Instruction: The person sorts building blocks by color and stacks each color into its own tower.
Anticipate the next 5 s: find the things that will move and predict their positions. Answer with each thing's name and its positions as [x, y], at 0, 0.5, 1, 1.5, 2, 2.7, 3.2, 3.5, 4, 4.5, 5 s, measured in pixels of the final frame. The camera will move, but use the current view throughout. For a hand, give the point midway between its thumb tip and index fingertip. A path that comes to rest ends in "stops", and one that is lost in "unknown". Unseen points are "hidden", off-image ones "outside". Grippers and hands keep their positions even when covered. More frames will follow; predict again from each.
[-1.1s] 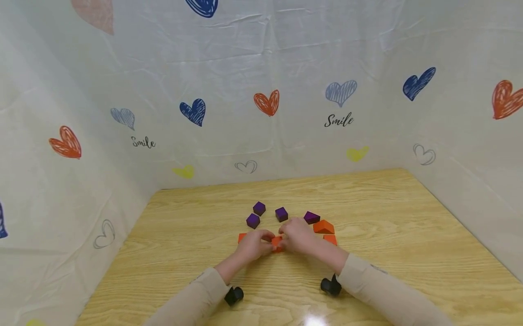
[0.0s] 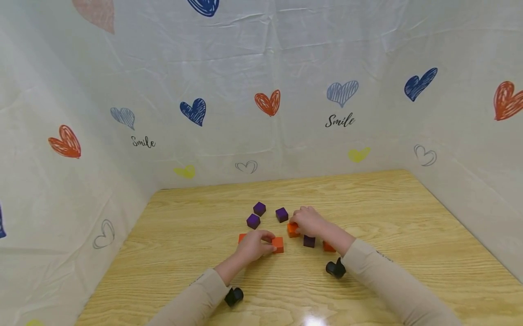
light orange cube: [293, 230] [292, 237] [292, 243] stops
right hand: [291, 231] [291, 238] [290, 243] [290, 244] [291, 244] [290, 244] [290, 244] [290, 245] [295, 233] [326, 232] [331, 244]

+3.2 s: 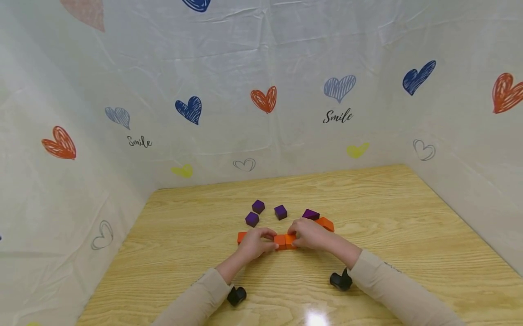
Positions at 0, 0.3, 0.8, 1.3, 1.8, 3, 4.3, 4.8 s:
orange cube: [328, 243] [328, 243] [328, 243] [328, 243] [329, 239] [317, 234] [290, 234] [291, 235]
right hand: [288, 242] [289, 242] [294, 231] [325, 229] [329, 241] [317, 236] [290, 236] [289, 236]

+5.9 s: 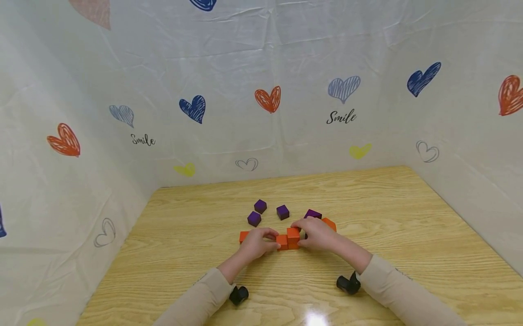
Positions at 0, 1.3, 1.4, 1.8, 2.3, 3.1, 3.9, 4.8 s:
orange cube: [243, 235] [243, 235] [243, 235] [243, 235] [246, 238] [246, 240] [262, 234] [281, 236]
left hand: [278, 243] [276, 238] [270, 233] [245, 227] [243, 241] [243, 241] [259, 237] [280, 237]

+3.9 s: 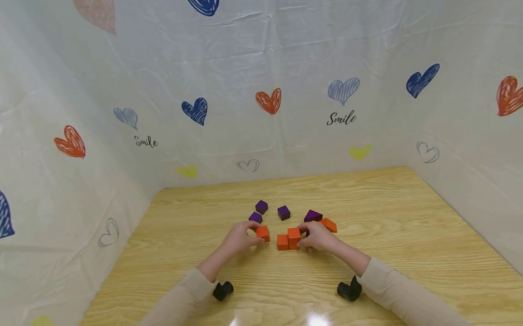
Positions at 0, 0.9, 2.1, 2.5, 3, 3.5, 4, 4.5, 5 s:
orange cube: [263, 234] [282, 236] stops
left hand: [260, 237] [281, 237] [278, 242] [278, 243] [277, 239] stops
right hand: [295, 240] [294, 241] [296, 239] [295, 239] [303, 231] [328, 216] [328, 228] stops

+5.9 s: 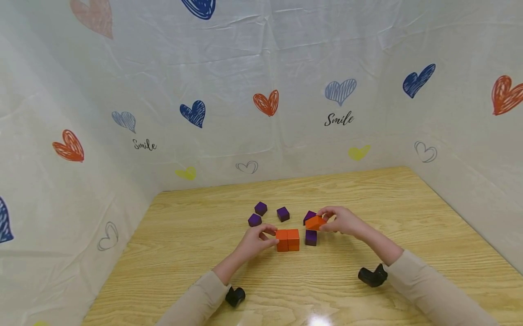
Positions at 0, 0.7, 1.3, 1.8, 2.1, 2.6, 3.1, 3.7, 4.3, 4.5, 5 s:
orange triangular block: [315, 223] [295, 227] [286, 231] stops
left hand: [276, 238] [276, 238] [276, 238] [276, 239] [277, 238] [277, 238] [277, 237] [275, 236] [260, 230] [261, 217] [277, 209]
right hand: [317, 224] [297, 229] [287, 233] [287, 233] [287, 233] [287, 233] [287, 233] [300, 221] [314, 217] [305, 210] [285, 208]

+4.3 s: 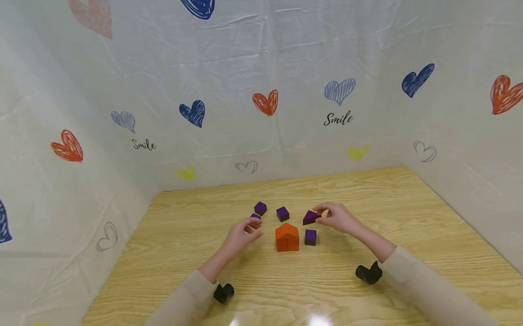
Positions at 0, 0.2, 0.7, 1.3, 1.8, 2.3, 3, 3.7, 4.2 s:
purple cube: [283, 214] [283, 214] [283, 214] [282, 213] [282, 213] [283, 201] [280, 229] [317, 259] [325, 259]
left hand: [259, 229] [261, 217] [276, 209] [278, 215] [279, 214] [280, 202] [276, 233] [313, 263] [322, 262]
right hand: [313, 217] [305, 209] [285, 208] [282, 212] [282, 211] [283, 201] [282, 232] [318, 263] [326, 262]

